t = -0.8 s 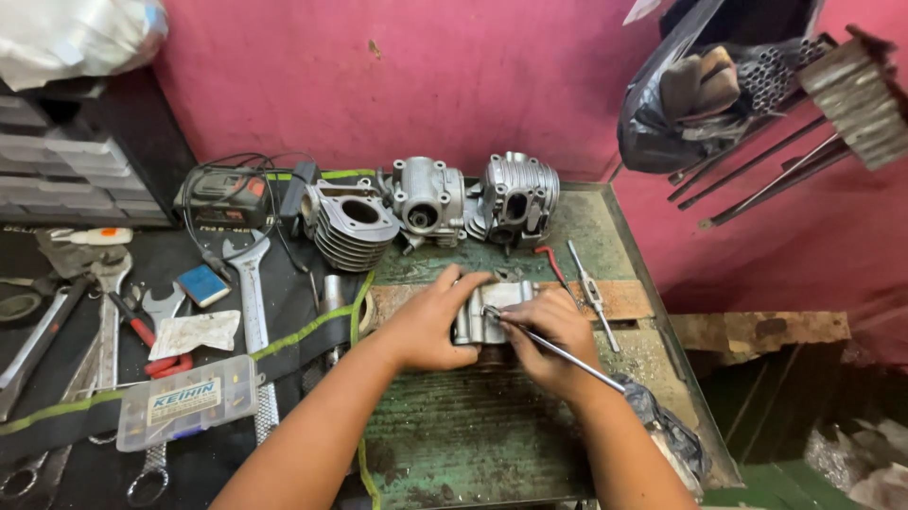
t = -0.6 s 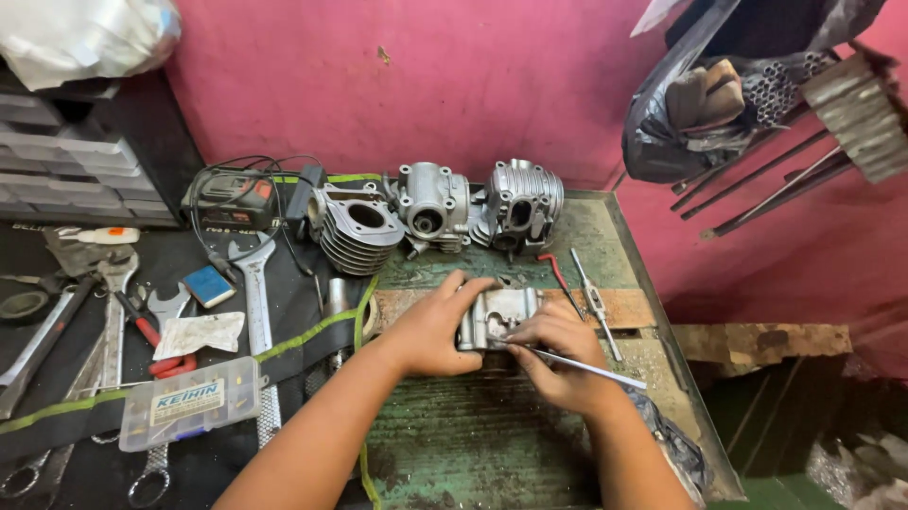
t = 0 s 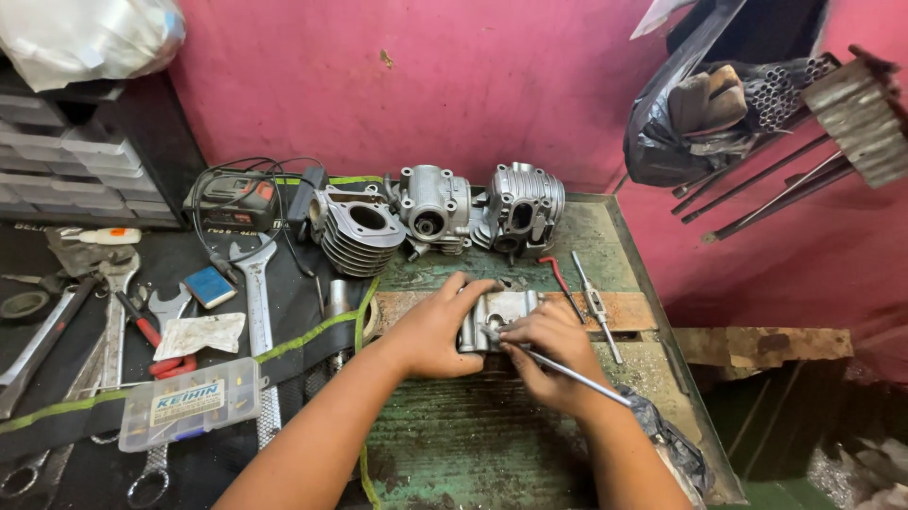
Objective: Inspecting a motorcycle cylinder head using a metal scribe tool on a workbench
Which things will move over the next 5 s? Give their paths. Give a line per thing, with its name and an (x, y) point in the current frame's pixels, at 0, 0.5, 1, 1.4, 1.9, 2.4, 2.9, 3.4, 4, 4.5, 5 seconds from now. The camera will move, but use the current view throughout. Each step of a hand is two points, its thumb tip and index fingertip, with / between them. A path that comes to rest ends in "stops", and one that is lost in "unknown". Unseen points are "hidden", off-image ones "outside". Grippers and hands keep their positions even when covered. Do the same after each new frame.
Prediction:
long metal scribe tool: (563, 370) (566, 362) (574, 357) (573, 352) (575, 349) (592, 360) (601, 359) (597, 362) (593, 365) stops
left hand: (478, 363)/(495, 287) (477, 363)/(497, 286) (482, 364)/(496, 280) (563, 472)/(552, 437) (550, 396)/(526, 376) (523, 368)/(492, 289) (515, 372)/(497, 290) stops
right hand: (501, 346)/(500, 344) (506, 338)/(505, 340) (513, 333)/(510, 335) (527, 324)/(519, 321) (537, 317)/(527, 315) (549, 316)/(536, 313) (577, 325)/(549, 310) (570, 329)/(542, 312) (569, 340)/(539, 313) (565, 343)/(536, 316) (557, 340)/(532, 324)

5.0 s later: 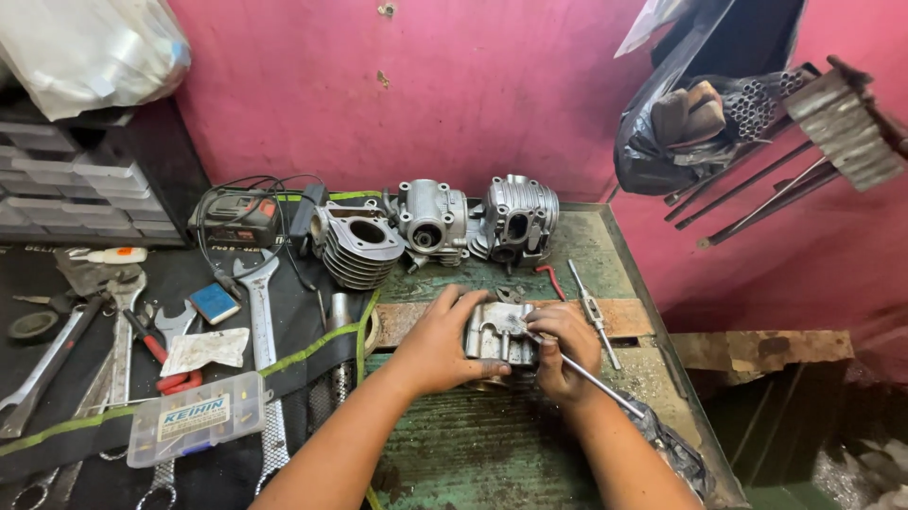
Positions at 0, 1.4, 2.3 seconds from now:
long metal scribe tool: (583, 373) (579, 373) (605, 346)
right hand: (549, 344)/(526, 330) (541, 345)/(521, 325) (573, 317)/(546, 333)

